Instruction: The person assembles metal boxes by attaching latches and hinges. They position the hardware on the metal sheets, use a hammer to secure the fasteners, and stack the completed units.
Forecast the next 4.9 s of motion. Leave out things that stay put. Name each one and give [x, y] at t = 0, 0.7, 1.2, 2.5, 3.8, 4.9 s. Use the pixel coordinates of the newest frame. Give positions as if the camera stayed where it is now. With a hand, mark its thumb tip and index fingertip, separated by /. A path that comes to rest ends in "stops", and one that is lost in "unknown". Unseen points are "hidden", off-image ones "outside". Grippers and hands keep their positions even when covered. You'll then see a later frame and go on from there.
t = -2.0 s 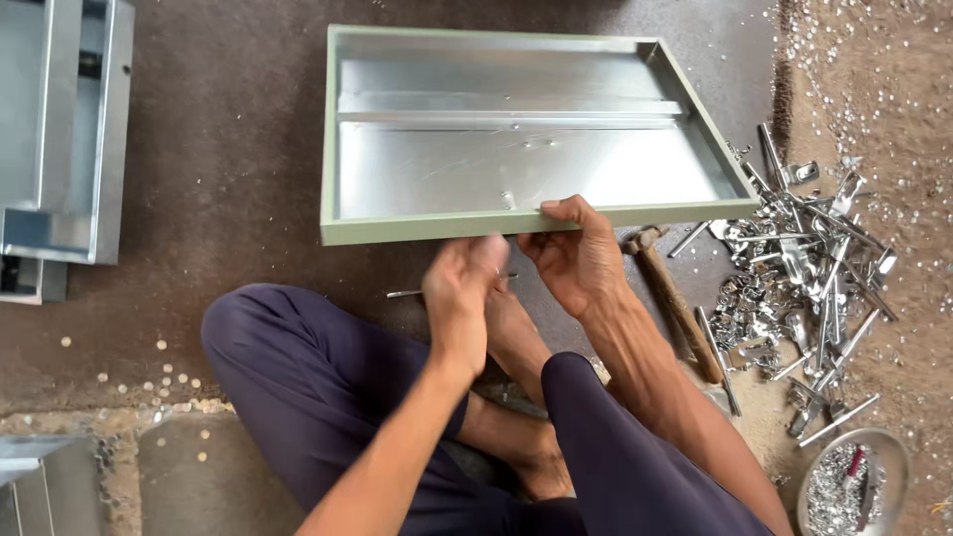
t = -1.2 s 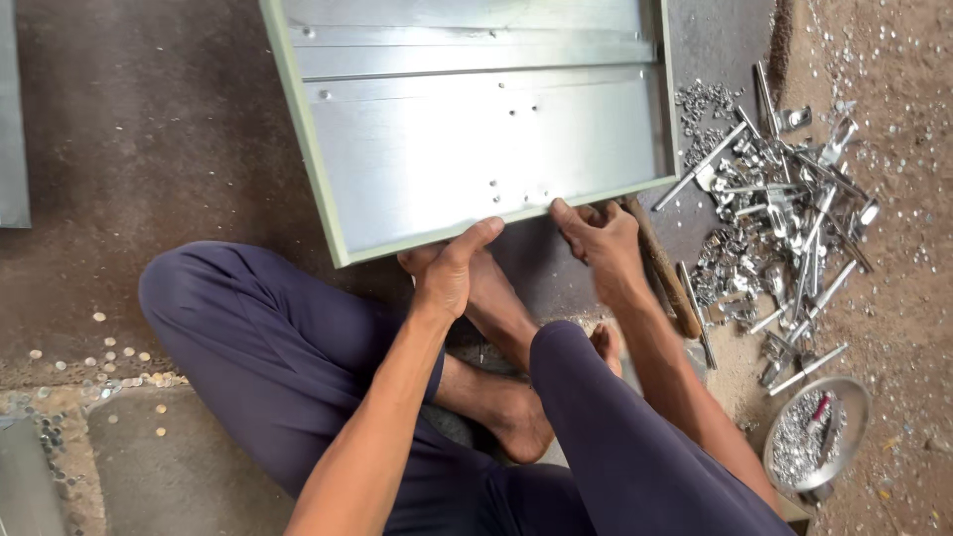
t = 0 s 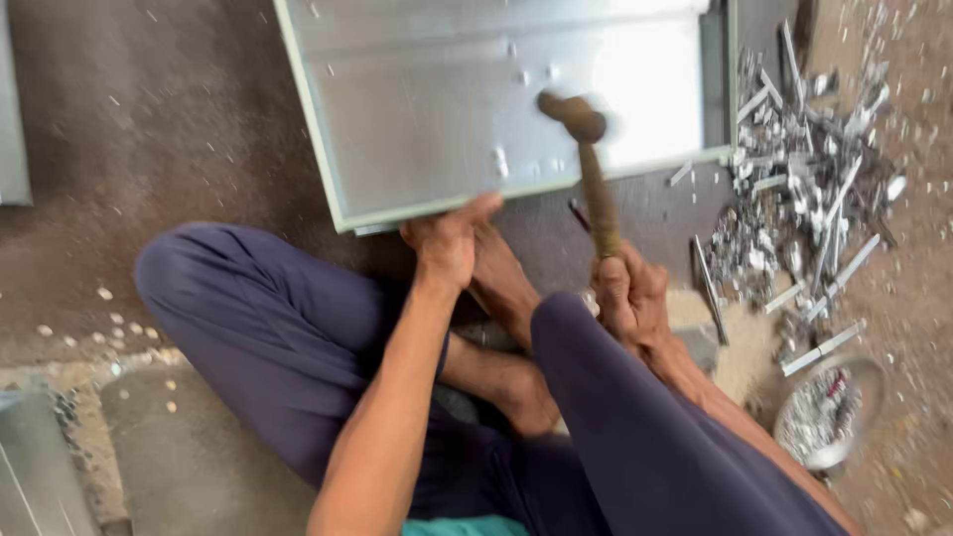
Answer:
green metal box lid: [514, 63] [513, 27] [499, 4] [511, 17] outside [317, 189]
wooden-handled hammer: [596, 194] [808, 339] [665, 227] [653, 214] hidden [746, 189]
left hand: [487, 199]/[463, 171] [484, 186]/[460, 162] [490, 160]/[492, 151] [325, 47]/[338, 90] [415, 110]/[368, 97] [127, 144]/[186, 149]
right hand: [596, 256]/[590, 277] [625, 272]/[622, 269] [680, 272]/[694, 275] [631, 207]/[659, 170] [603, 256]/[593, 252] [548, 232]/[539, 213]

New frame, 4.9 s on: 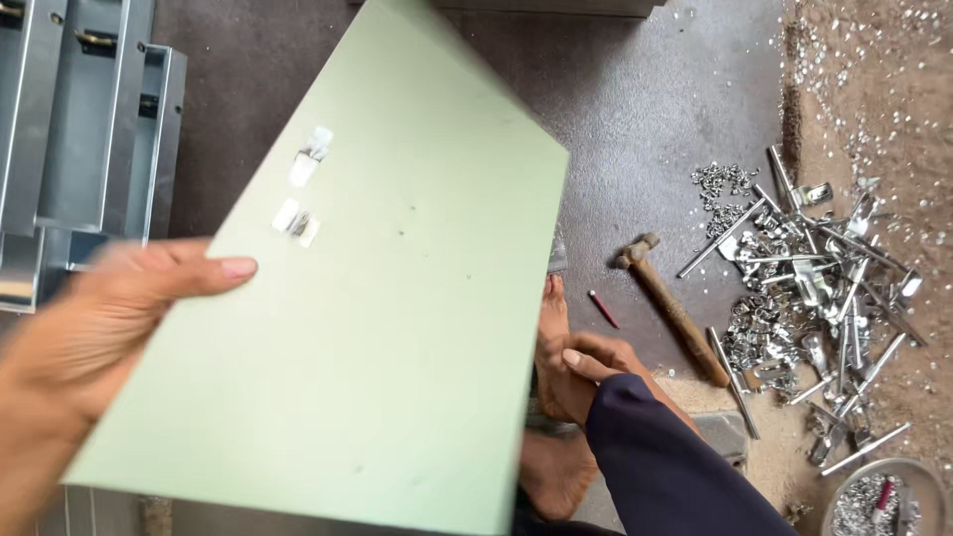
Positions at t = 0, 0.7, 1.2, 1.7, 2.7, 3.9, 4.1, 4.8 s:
green metal box lid: [365, 290] [545, 154] [566, 170] [548, 204] stops
steel latch bolt with hasp: hidden [420, 314] [386, 307] [407, 247] [523, 211] [519, 198] [520, 196] [519, 204]
small steel latch bracket: hidden hidden hidden [439, 220] [578, 193] [541, 178] [541, 176] [532, 181]
left hand: [252, 264]/[283, 264] [484, 333]/[488, 305] [410, 298]/[414, 289] [414, 239]/[411, 231] [577, 205]/[573, 206] [536, 193]/[532, 189] stops
right hand: [555, 336]/[548, 318] [688, 300]/[647, 285] [646, 321]/[633, 319] [732, 221]/[737, 208] [689, 195]/[688, 196] [546, 177]/[552, 172] [550, 163]/[555, 159] [547, 199]/[551, 187]

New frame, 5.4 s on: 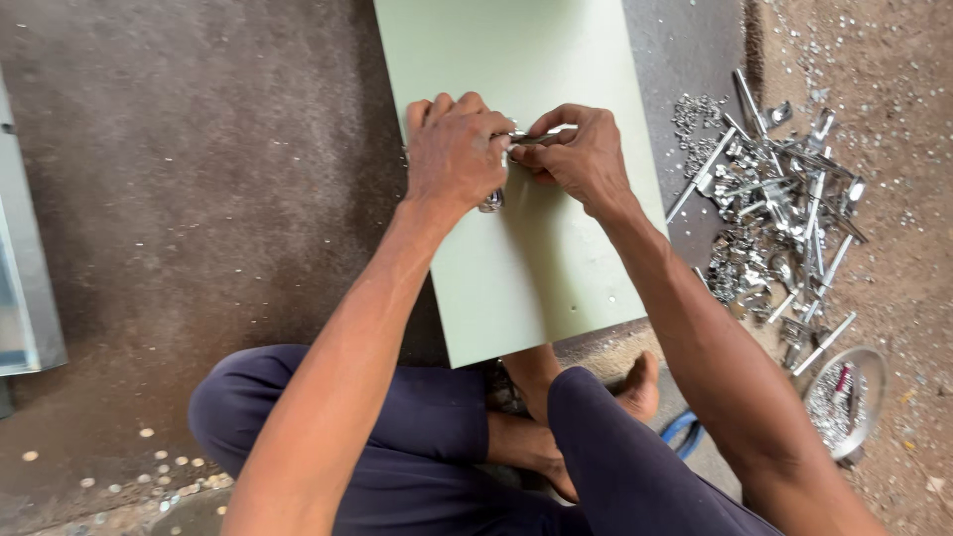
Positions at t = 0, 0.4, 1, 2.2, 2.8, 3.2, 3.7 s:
green metal box lid: [518, 156] [530, 144] [787, 228] [528, 163] [477, 99] [485, 72] [456, 128]
steel latch bolt with hasp: [496, 156] [486, 143] hidden [575, 274] [508, 204] [513, 173] [500, 282]
gray metal anvil block: hidden hidden [550, 275] hidden [560, 304] [539, 239] hidden
left hand: [499, 138]/[508, 131] [457, 187]/[431, 140] [732, 398]/[812, 239] [442, 197]/[462, 179] [439, 118]/[466, 110] [435, 87]/[466, 81] [433, 208]/[451, 198]
right hand: [516, 146]/[535, 130] [530, 140]/[518, 114] [846, 240]/[852, 209] [605, 222]/[575, 206] [481, 289]/[526, 186] [496, 169]/[521, 138] [657, 293]/[688, 273]

